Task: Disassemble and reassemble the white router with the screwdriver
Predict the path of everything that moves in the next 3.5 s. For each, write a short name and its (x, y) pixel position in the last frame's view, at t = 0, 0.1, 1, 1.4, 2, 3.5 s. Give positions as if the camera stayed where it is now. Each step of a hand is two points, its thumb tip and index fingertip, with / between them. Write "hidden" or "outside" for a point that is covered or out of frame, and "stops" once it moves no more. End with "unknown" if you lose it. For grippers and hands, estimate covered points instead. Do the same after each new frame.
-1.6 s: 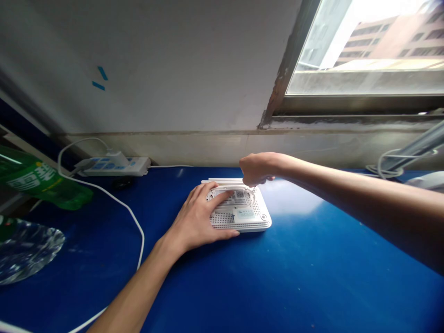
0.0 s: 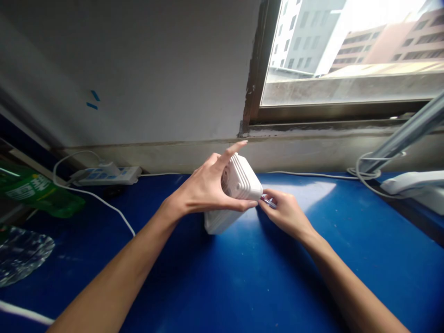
white router: (233, 191) (233, 187) (220, 205) stops
clear-handled screwdriver with red collar: (265, 198) (262, 197) (258, 202) (258, 198) (257, 203) (257, 203)
left hand: (250, 207)/(245, 146) (243, 202)/(231, 139) (199, 232)/(199, 183) (213, 227)/(208, 189) (183, 197)/(177, 211) (181, 207)/(181, 211)
right hand: (259, 199)/(255, 198) (259, 198)/(255, 198) (253, 201)/(255, 199) (256, 199)/(255, 195) (257, 193)/(273, 211) (255, 197)/(255, 201)

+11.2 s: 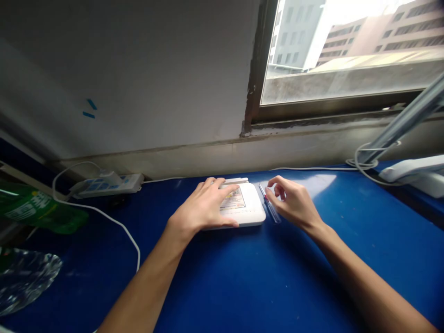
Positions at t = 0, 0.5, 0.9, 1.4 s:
white router: (232, 203) (231, 206) (225, 211) (231, 186)
left hand: (239, 226)/(239, 187) (242, 238)/(248, 187) (249, 244)/(263, 195) (239, 225)/(239, 152)
right hand: (267, 189)/(269, 188) (268, 198)/(265, 190) stops

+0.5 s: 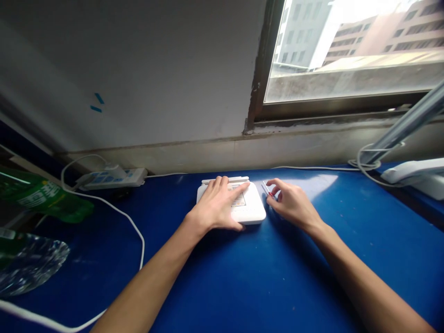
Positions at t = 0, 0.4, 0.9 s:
white router: (231, 202) (225, 207) (231, 182)
left hand: (241, 232)/(249, 184) (247, 239)/(263, 191) (239, 217)/(241, 148)

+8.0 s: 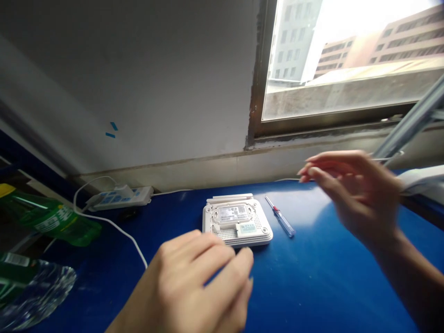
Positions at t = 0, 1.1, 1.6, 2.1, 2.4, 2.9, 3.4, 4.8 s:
clear-handled screwdriver with red collar: (280, 216) (282, 202) (266, 191) (255, 193) stops
left hand: (246, 267)/(255, 249) (248, 254)/(247, 200) (235, 244)/(235, 207) (229, 253)/(235, 206) stops
right hand: (299, 178)/(298, 170) (281, 205)/(275, 203) (272, 194)/(264, 200) (244, 189)/(246, 193) (256, 191)/(232, 176) (256, 189)/(233, 174) (252, 185)/(245, 177) (254, 195)/(250, 192)

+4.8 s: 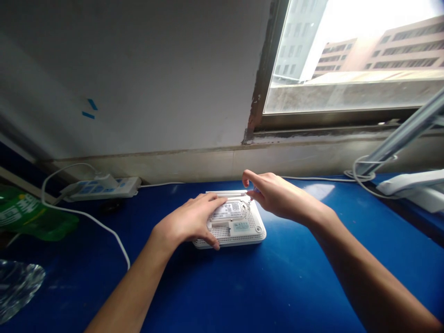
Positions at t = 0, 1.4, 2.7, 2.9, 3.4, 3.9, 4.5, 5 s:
right hand: (250, 193)/(245, 189) (243, 186)/(237, 185) (244, 189)/(236, 189) (245, 192)/(234, 185) (243, 187)/(237, 188) (247, 193)/(232, 184) (245, 190)/(237, 188) (245, 195)/(232, 184)

